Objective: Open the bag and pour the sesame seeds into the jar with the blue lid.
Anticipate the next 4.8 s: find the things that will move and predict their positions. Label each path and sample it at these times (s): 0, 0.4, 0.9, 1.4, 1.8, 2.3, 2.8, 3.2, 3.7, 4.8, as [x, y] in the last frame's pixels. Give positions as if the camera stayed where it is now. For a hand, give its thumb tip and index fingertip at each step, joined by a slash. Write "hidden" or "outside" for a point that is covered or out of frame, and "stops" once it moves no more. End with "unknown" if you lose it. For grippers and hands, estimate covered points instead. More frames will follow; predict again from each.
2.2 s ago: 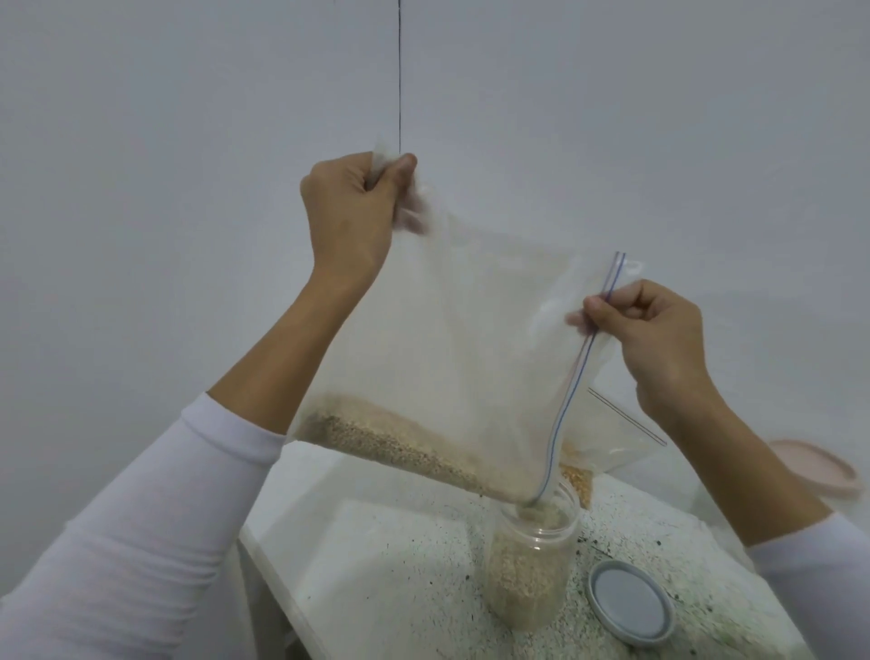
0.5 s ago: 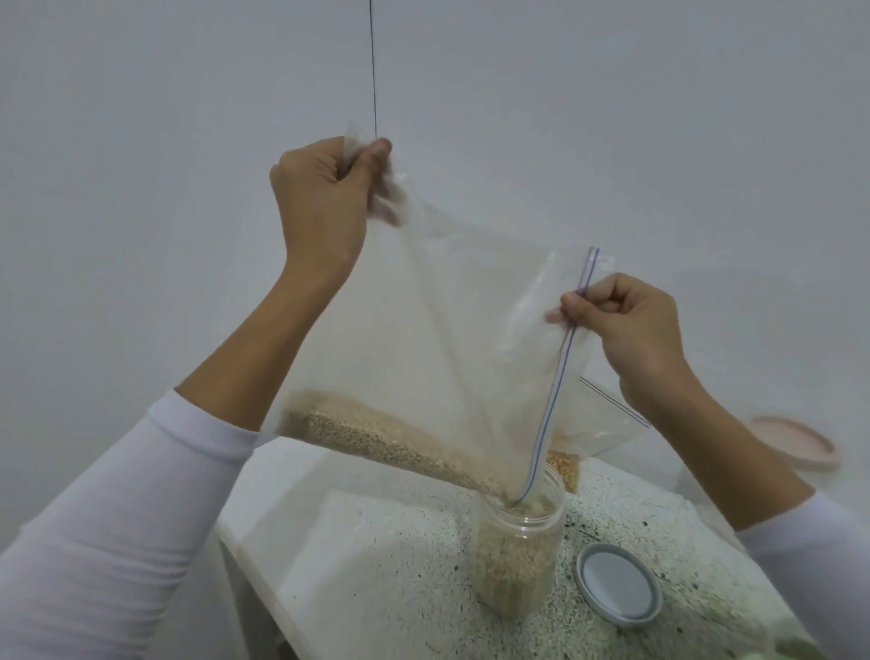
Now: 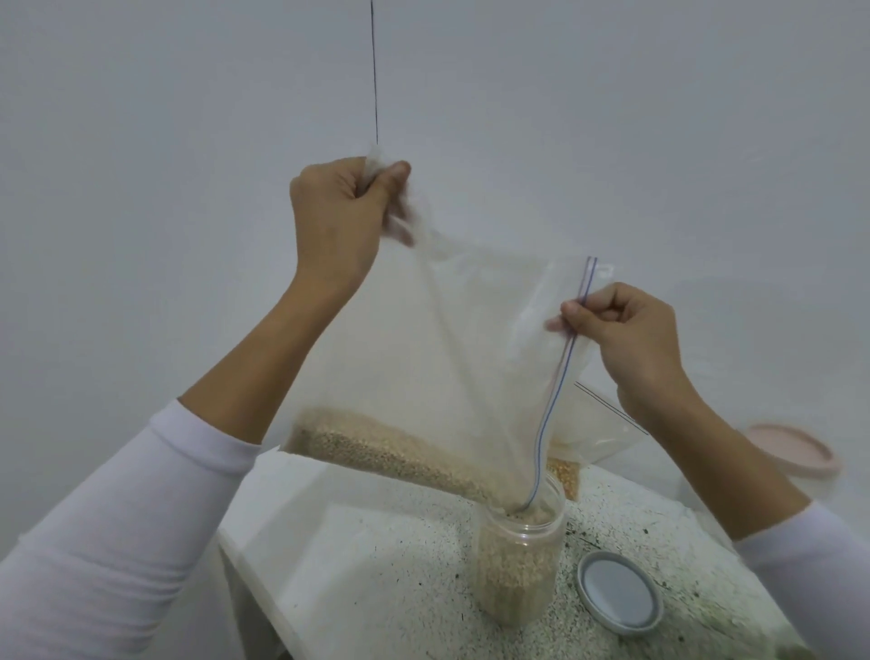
clear zip bag with blue and red seal: [435, 362] [436, 357] [433, 355] [430, 357] [432, 351] [432, 358] [426, 370] [428, 385] [422, 389] [421, 387]
left hand: [401, 160]/[398, 204] [400, 152]/[395, 199] [405, 138]/[408, 182] [402, 150]/[390, 195] [397, 142]/[394, 187] [402, 148]/[387, 195] [413, 173]/[408, 226] [460, 185]/[438, 239] [459, 210]/[443, 253] [308, 430]/[359, 407]
right hand: [566, 301]/[580, 307] [572, 297]/[584, 303] [567, 298]/[582, 304] [569, 300]/[582, 306] [572, 298]/[587, 305] [567, 303]/[577, 310] [542, 313]/[550, 325] [440, 301]/[476, 319] [466, 290]/[485, 321] [455, 300]/[460, 325]

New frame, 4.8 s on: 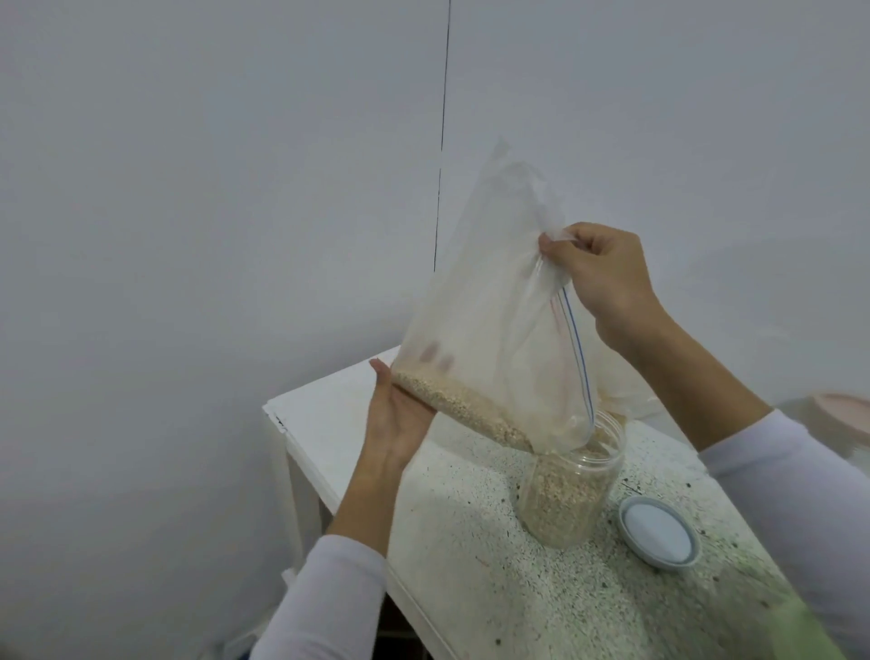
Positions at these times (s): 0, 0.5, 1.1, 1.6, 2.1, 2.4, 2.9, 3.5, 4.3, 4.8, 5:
clear zip bag with blue and red seal: [496, 320] [509, 312] [515, 304] [528, 294] [537, 289] [543, 287] [547, 289] [536, 280] [533, 283] [538, 275] [541, 276]
left hand: [391, 348]/[426, 338] [432, 332]/[436, 330] [418, 329]/[414, 327] [391, 319]/[391, 319] [382, 306]/[393, 310] [385, 300]/[397, 301] [399, 291]/[398, 297] [383, 297]/[389, 297] [384, 298]/[391, 305] [388, 286]/[391, 288] [389, 283]/[393, 285]
right hand: [542, 235]/[543, 261] [560, 236]/[577, 246] [644, 237]/[647, 239] [677, 243]/[683, 248] [688, 249]/[695, 254] [700, 247]/[707, 248] [707, 248]/[715, 250] [703, 231]/[710, 231] [693, 237]/[699, 236] [701, 232]/[709, 232] [707, 236]/[716, 236]

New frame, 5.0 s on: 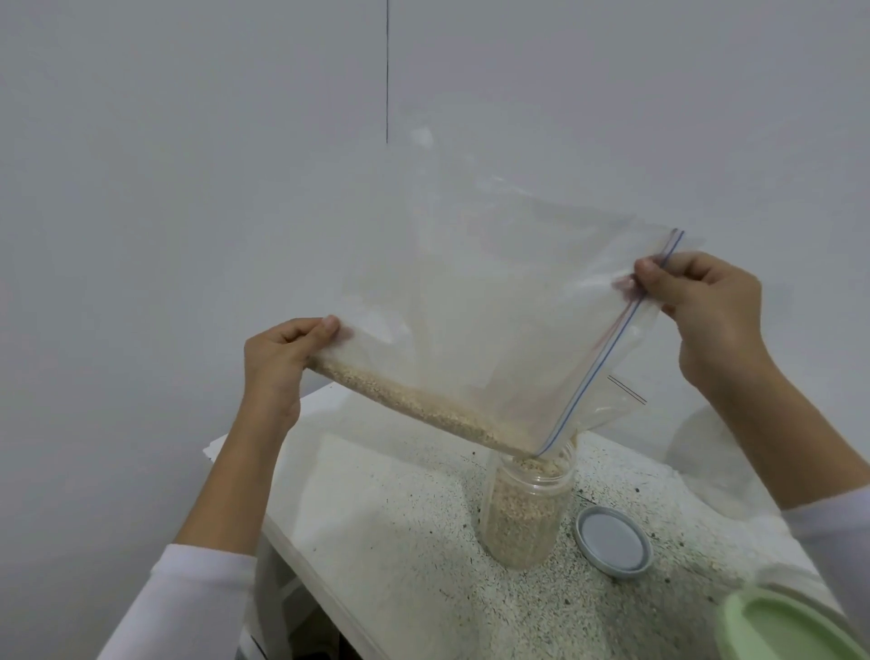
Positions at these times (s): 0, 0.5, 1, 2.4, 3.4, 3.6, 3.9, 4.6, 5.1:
clear zip bag with blue and red seal: [485, 305] [488, 301] [482, 296] [505, 293] [487, 288] [485, 285] [480, 284] [506, 294] [509, 300]
left hand: [336, 317]/[340, 319] [334, 305]/[335, 310] [324, 306]/[324, 306] [347, 303]/[350, 307] [329, 284]/[333, 288] [325, 281]/[329, 286] [321, 277]/[324, 281] [353, 288]/[358, 293] [367, 293]/[364, 295]
right hand: [631, 263]/[638, 264] [640, 269]/[646, 270] [630, 266]/[637, 266] [656, 268]/[663, 269] [640, 272]/[647, 272] [637, 268]/[644, 268] [630, 268]/[636, 267] [659, 278]/[664, 279] [655, 284]/[660, 283]

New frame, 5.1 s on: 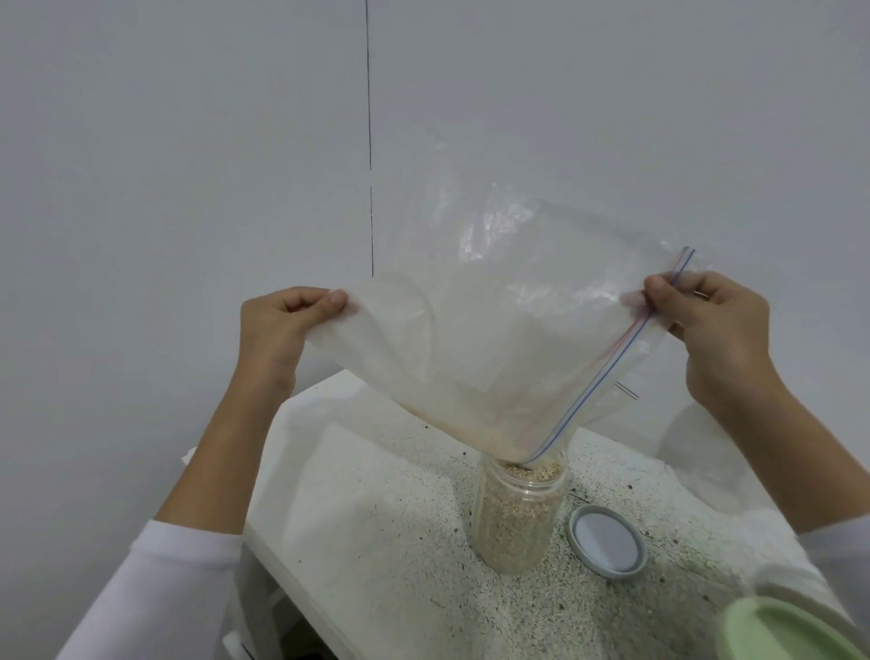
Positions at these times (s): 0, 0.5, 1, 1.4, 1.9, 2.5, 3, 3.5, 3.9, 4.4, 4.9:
clear zip bag with blue and red seal: [496, 299] [496, 317] [503, 311] [514, 303] [508, 299] [525, 300] [541, 290] [548, 293] [563, 300] [568, 306] [572, 307]
left hand: [346, 294]/[343, 297] [372, 300]/[371, 309] [391, 374]/[393, 370] [402, 362]/[415, 370] [392, 342]/[411, 353] [496, 412]/[496, 408] [524, 398]/[523, 396] [518, 384]/[512, 396] [519, 375]/[516, 388] [524, 381]/[503, 396] [506, 376]/[509, 388]
right hand: [648, 280]/[654, 279] [626, 277]/[633, 277] [650, 293]/[654, 294] [664, 293]/[672, 296] [670, 287]/[678, 292] [680, 303]/[688, 308] [697, 298]/[706, 304] [705, 308]/[718, 312] [718, 325]/[729, 331] [713, 338]/[731, 345] [716, 338]/[731, 342]

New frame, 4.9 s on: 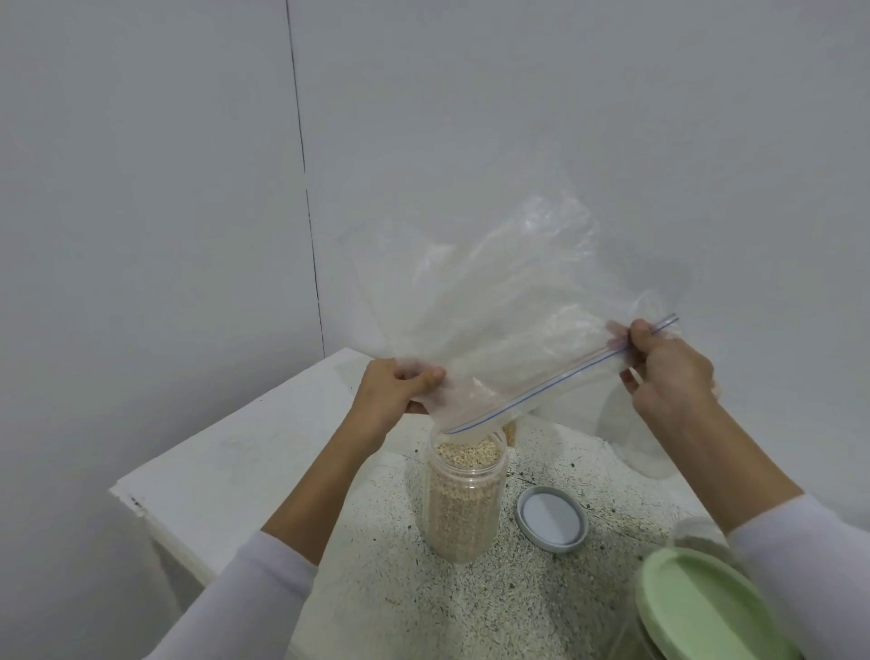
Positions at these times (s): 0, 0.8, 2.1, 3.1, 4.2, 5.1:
clear zip bag with blue and red seal: [500, 299] [510, 317] outside hidden outside outside
left hand: [443, 370]/[447, 381] [401, 321]/[378, 282] [633, 271]/[668, 292] outside outside outside
right hand: [627, 320]/[639, 323] [637, 283]/[641, 300] outside unknown

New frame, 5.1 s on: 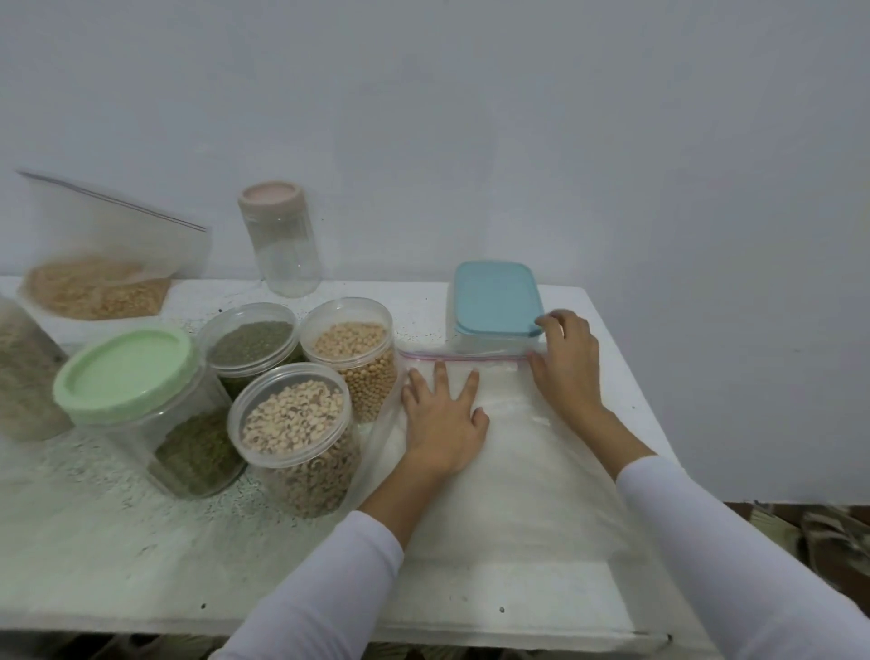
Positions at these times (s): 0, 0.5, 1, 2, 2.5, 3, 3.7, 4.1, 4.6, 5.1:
clear zip bag with blue and red seal: [503, 456] [495, 456] [495, 455] [467, 457] [468, 453] [468, 453] hidden hidden hidden hidden
round pale blue jar lid: [196, 362] [196, 362] [196, 362] [196, 362] [196, 362] [196, 362] [219, 378] [196, 327] [30, 312] [48, 317]
open clear jar of yellow beans: [353, 357] [353, 357] [353, 357] [371, 353] [371, 371] [356, 340] stops
left hand: [477, 403]/[471, 364] [484, 403]/[471, 365] [463, 343]/[444, 306] [377, 372]/[382, 273] [401, 354]/[380, 286] [131, 206]/[126, 181] outside outside outside outside
right hand: [539, 362]/[540, 333] [528, 288]/[524, 276] [531, 351]/[517, 327] [387, 425]/[404, 360] [434, 349]/[417, 320] [177, 227]/[145, 210] [121, 389]/[157, 334] [92, 302]/[148, 293] outside outside

